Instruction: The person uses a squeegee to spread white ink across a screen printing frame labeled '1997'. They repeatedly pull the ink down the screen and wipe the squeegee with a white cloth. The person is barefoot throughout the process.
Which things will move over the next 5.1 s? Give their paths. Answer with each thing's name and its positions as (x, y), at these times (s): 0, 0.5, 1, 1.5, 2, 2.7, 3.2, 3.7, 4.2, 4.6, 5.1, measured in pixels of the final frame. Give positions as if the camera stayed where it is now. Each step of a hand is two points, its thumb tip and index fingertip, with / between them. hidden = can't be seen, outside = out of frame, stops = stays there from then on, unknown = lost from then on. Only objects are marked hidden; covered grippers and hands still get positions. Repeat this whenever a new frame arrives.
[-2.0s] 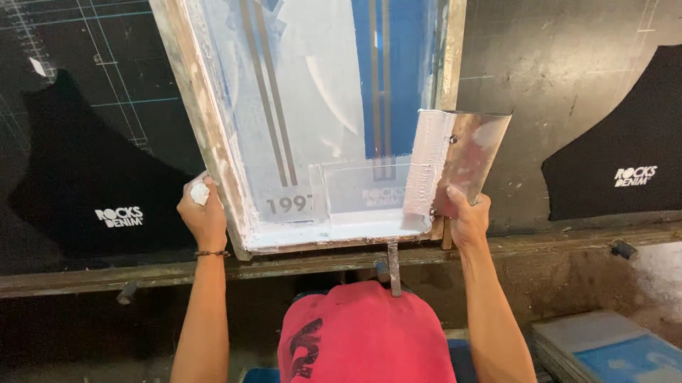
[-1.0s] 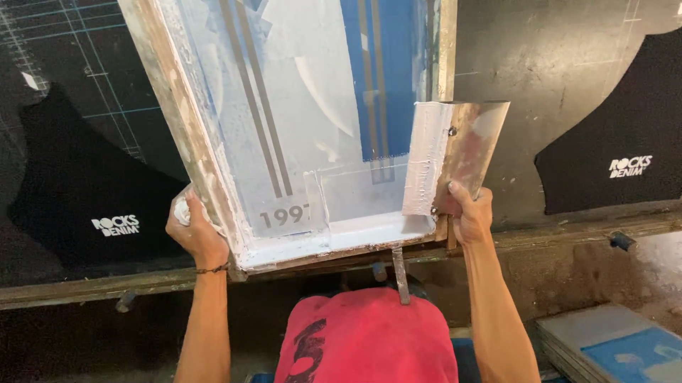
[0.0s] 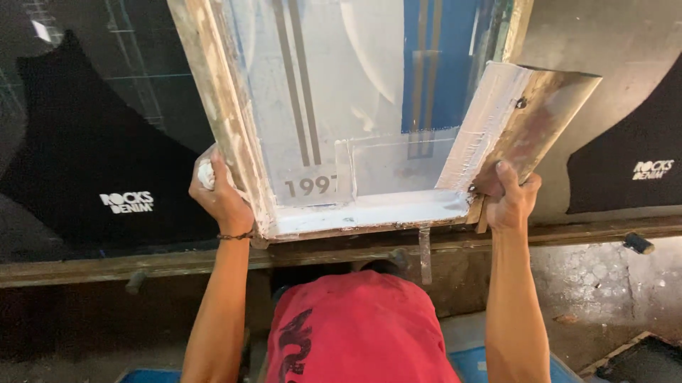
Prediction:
wooden screen printing frame: (357, 115) (363, 111) (360, 108) (366, 110) (370, 124) (370, 127) (371, 124) (366, 124) stops
metal squeegee: (514, 133) (507, 137) (500, 135) (497, 132) (495, 133) (500, 133) (499, 133) (487, 136) (416, 195) (410, 200) (410, 202)
white cloth: (207, 174) (209, 169) (211, 170) (213, 168) (212, 168) (213, 172) (214, 173) (202, 173) (331, 203) (361, 208) (359, 202)
left hand: (219, 151)/(224, 146) (219, 150)/(226, 141) (221, 148)/(227, 144) (222, 146)/(228, 141) (224, 147)/(226, 137) (224, 153)/(226, 143) (224, 153)/(227, 142) (209, 153)/(214, 142) (356, 188)/(349, 176) (356, 206)/(362, 190) (357, 206)/(359, 192)
right hand: (501, 160)/(508, 175) (497, 162)/(505, 178) (484, 159)/(490, 178) (484, 154)/(489, 178) (487, 155)/(500, 172) (494, 162)/(499, 182) (485, 154)/(492, 175) (478, 162)/(489, 189) (438, 195)/(456, 196) (432, 200)/(446, 188) (425, 205)/(444, 192)

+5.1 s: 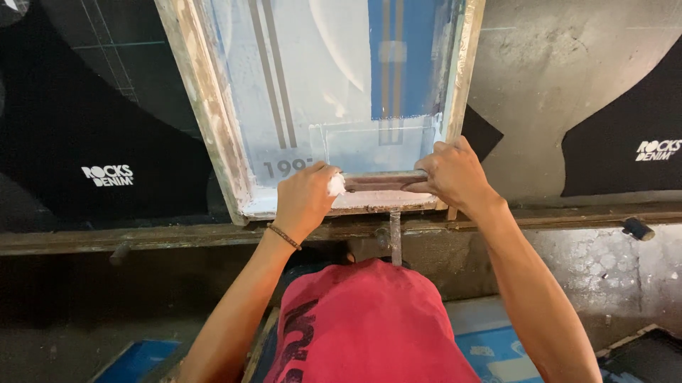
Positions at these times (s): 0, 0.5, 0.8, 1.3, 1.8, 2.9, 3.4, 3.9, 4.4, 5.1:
wooden screen printing frame: (328, 109) (328, 109) (328, 109) (328, 109) (328, 109) (328, 109) (328, 109) (334, 92) (327, 75) (322, 69)
metal squeegee: (389, 186) (384, 159) (383, 155) (380, 202) (381, 151) (380, 208) (381, 221) (432, 150) (468, 138) (461, 142)
white cloth: (337, 185) (329, 168) (331, 184) (334, 237) (329, 189) (333, 244) (333, 258) (227, 194) (196, 166) (189, 159)
left hand: (334, 188)/(337, 175) (331, 162)/(334, 147) (327, 168)/(335, 155) (333, 217)/(339, 207) (329, 164)/(336, 157) (336, 220)/(340, 214) (335, 232)/(341, 226) (242, 172)/(235, 172) (202, 152)/(205, 144) (194, 134)/(206, 138)
right hand: (405, 189)/(425, 177) (409, 156)/(429, 148) (415, 152)/(424, 152) (418, 208)/(416, 206) (428, 149)/(425, 156) (426, 210)/(414, 207) (417, 224)/(418, 221) (442, 175)/(471, 189) (456, 159)/(468, 172) (453, 160)/(461, 176)

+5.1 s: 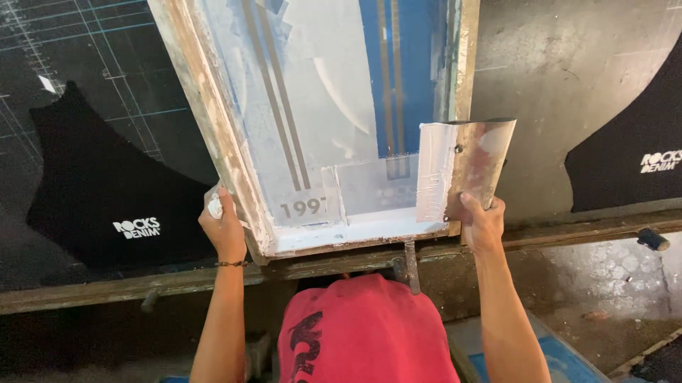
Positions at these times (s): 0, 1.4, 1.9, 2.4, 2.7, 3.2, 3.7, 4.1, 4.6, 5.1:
wooden screen printing frame: (332, 126) (327, 140) (340, 142) (340, 148) (333, 148) (335, 147) (335, 145) (339, 146) (339, 142) (331, 156)
metal squeegee: (462, 172) (468, 155) (477, 153) (474, 152) (471, 153) (471, 159) (469, 161) (484, 169) (446, 185) (317, 235)
white cloth: (215, 206) (212, 214) (215, 210) (220, 208) (224, 208) (224, 209) (215, 212) (231, 269) (264, 279) (199, 305)
left hand: (220, 185)/(230, 186) (213, 190)/(217, 180) (214, 189)/(214, 178) (221, 187)/(229, 176) (223, 189)/(231, 178) (221, 189)/(228, 177) (208, 196)/(220, 185) (211, 251)/(231, 257) (259, 256)/(284, 277) (197, 288)/(219, 311)
right hand: (457, 189)/(466, 203) (461, 179)/(467, 195) (475, 178)/(482, 191) (472, 180)/(476, 195) (467, 179)/(472, 194) (469, 183)/(473, 202) (468, 188)/(473, 206) (480, 206)/(476, 217) (446, 219)/(429, 233) (320, 267)/(303, 280)

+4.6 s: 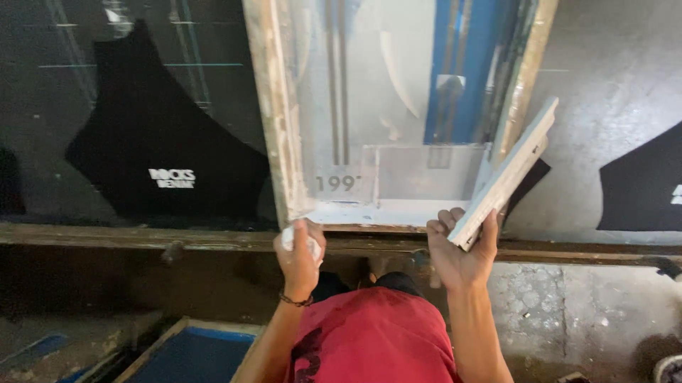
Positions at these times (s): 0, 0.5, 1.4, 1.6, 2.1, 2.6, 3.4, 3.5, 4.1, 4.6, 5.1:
wooden screen printing frame: (396, 115) (385, 128) stops
metal squeegee: (505, 174) (367, 204) (312, 213) (396, 200) (528, 179) (450, 178) (420, 207) (419, 208) (419, 206) (429, 177) (416, 227)
white cloth: (298, 243) (239, 254) (229, 250) (256, 242) (334, 212) (368, 193) (377, 203) (376, 204) (376, 199) (386, 203) (377, 259)
left hand: (297, 219)/(318, 244) (241, 236)/(256, 264) (238, 247)/(243, 249) (268, 237)/(272, 239) (358, 208)/(348, 212) (388, 179)/(388, 167) (378, 205)/(372, 195) (377, 205)/(370, 195) (382, 201)/(374, 192) (388, 189)/(393, 174) (378, 243)/(384, 232)
right hand: (499, 210)/(477, 222) (364, 237)/(343, 248) (317, 247)/(290, 253) (396, 238)/(376, 231) (511, 216)/(519, 218) (480, 191)/(497, 193) (444, 212)/(455, 201) (442, 216)/(453, 200) (441, 214)/(456, 205) (454, 184)/(470, 167) (456, 241)/(448, 233)

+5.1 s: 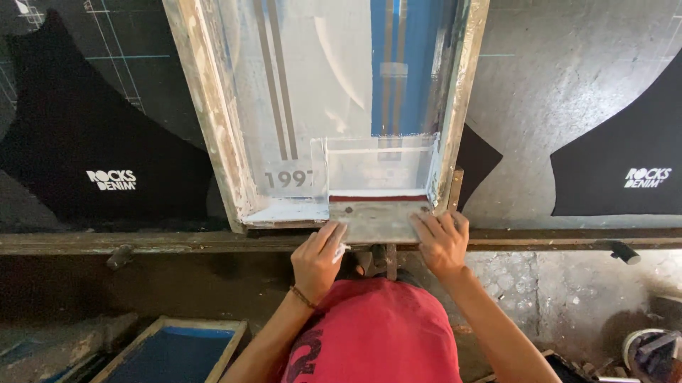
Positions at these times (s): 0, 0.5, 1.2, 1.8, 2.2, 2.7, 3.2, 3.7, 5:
wooden screen printing frame: (332, 113) (332, 113) (332, 113) (332, 113) (332, 113) (345, 97) (336, 88) (327, 85) (333, 105)
metal squeegee: (379, 217) (381, 165) (379, 221) (377, 229) (378, 223) (460, 153) (478, 150) (474, 142) (492, 124)
white cloth: (340, 251) (337, 196) (339, 254) (335, 261) (317, 248) (208, 184) (197, 158) stops
left hand: (342, 235)/(346, 223) (337, 178)/(342, 169) (339, 238)/(347, 229) (336, 242)/(343, 234) (331, 232)/(328, 217) (229, 173)/(218, 164) (208, 146)/(206, 133) (208, 140)/(203, 130) (208, 138)/(208, 131)
right hand: (418, 229)/(412, 221) (417, 165)/(421, 164) (416, 226)/(412, 228) (410, 241)/(412, 233) (413, 223)/(422, 222) (455, 171)/(478, 184) (469, 168)/(482, 181) (473, 167)/(475, 188) (485, 157)/(488, 172)

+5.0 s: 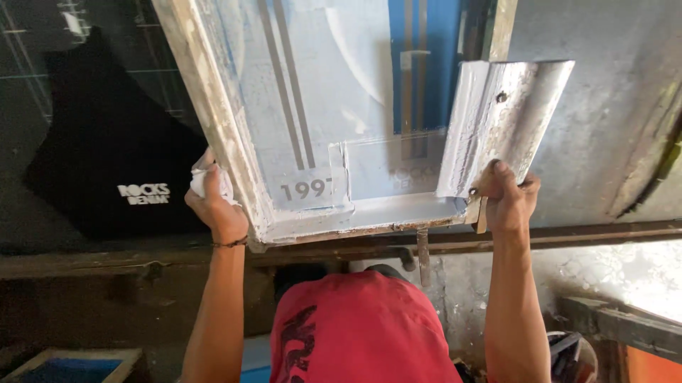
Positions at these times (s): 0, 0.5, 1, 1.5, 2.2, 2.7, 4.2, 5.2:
metal squeegee: (503, 130) (501, 136) (496, 143) (484, 143) (470, 147) (397, 192) (395, 164) (392, 224)
white cloth: (207, 183) (218, 176) (218, 180) (216, 179) (191, 185) (332, 204) (342, 186) (350, 256)
left hand: (217, 157)/(215, 149) (225, 156)/(223, 143) (224, 157)/(224, 147) (223, 156)/(220, 146) (183, 167)/(192, 160) (351, 194)/(348, 180) (341, 176)/(350, 159) (347, 240)/(359, 226)
right hand: (498, 162)/(502, 178) (497, 167)/(499, 182) (493, 173)/(494, 188) (485, 175)/(486, 190) (470, 175)/(474, 191) (420, 195)/(441, 192) (419, 167)/(440, 160) (433, 229)/(427, 221)

